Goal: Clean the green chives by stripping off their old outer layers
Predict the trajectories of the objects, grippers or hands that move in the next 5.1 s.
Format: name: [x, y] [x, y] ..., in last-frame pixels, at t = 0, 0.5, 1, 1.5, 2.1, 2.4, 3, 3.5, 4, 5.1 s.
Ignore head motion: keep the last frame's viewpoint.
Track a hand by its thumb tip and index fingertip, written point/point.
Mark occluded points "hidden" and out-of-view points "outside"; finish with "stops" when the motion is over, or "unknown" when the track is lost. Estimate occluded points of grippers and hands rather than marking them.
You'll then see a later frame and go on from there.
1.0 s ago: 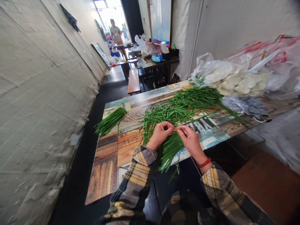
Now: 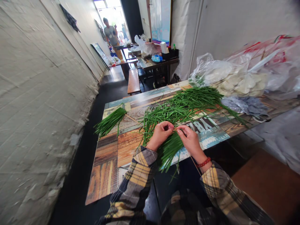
left hand: [173, 129]/[174, 129] [174, 130]/[174, 131] [160, 121]/[162, 121] [156, 120]/[159, 116] [156, 114]/[158, 114] [156, 115]/[158, 116] [158, 118]/[157, 118] [158, 118]/[155, 114] [163, 125]/[164, 126] [173, 128]/[173, 129]
right hand: [178, 130]/[176, 129] [179, 130]/[178, 124] [178, 131]/[177, 130] stops

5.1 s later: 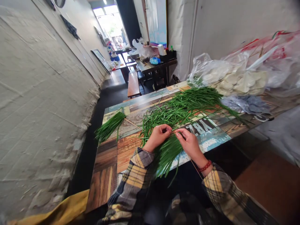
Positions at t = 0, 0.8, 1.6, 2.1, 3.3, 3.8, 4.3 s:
left hand: [172, 131]/[173, 133] [172, 132]/[173, 134] [165, 127]/[167, 127] [163, 129]/[166, 128] [163, 124]/[161, 124] [166, 126]/[167, 125] [169, 133]/[175, 133]

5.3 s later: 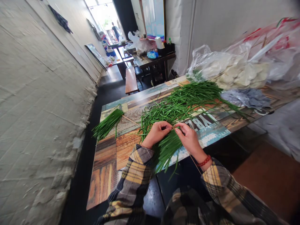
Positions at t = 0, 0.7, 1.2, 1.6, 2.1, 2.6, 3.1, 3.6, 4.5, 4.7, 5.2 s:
bunch of green chives on a bamboo skewer: [169, 144] [167, 141] [168, 134] [180, 112] [195, 124] [199, 141] [199, 150] [208, 166] [193, 172] [190, 171] [187, 146]
left hand: [172, 129]/[173, 130] [171, 127]/[169, 131] [165, 121]/[162, 124] [151, 127]/[150, 123] [194, 117]/[194, 112] [194, 133]/[194, 130] [203, 144]/[199, 141] [217, 151]/[194, 153] [200, 154]/[194, 159] [197, 148]/[192, 156] [184, 127]/[184, 130]
right hand: [176, 129]/[175, 126] [186, 124]/[179, 121] [182, 127]/[177, 126] [202, 105]/[194, 105] [220, 108]/[207, 109] [213, 115]/[205, 119] [206, 122]/[197, 119] [191, 133]/[194, 135] [192, 144]/[191, 144] [192, 140]/[192, 144] [191, 126]/[189, 130]

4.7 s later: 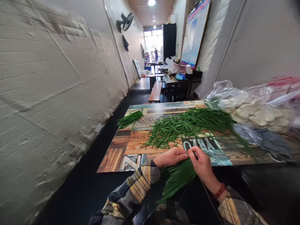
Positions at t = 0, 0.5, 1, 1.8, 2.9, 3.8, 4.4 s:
bunch of green chives on a bamboo skewer: [181, 174] [186, 156] [187, 152] [196, 154] [186, 155] stops
handful of loose green chives: hidden hidden hidden [216, 113] [180, 122] [182, 126] hidden
left hand: [192, 157]/[187, 164] [187, 138]/[187, 141] [204, 122]/[204, 125] [214, 121]/[214, 121] [172, 116]/[172, 114] [180, 132]/[182, 131] [175, 131]/[177, 132]
right hand: [190, 151]/[190, 155] [194, 140]/[192, 144] [199, 140]/[196, 143] [199, 140]/[195, 140] [200, 141]/[196, 143] [196, 142]/[194, 144] [194, 141]/[192, 143]

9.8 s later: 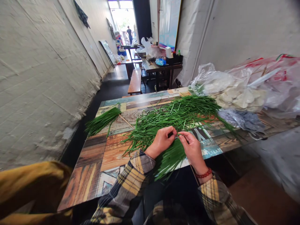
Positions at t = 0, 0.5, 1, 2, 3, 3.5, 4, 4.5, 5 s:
left hand: [174, 136]/[176, 138] [176, 135]/[177, 138] [176, 135]/[176, 138] [175, 135]/[176, 138] [172, 134]/[176, 135] [164, 125]/[166, 125] [169, 133]/[171, 133] [168, 130]/[169, 132] [169, 128]/[169, 128]

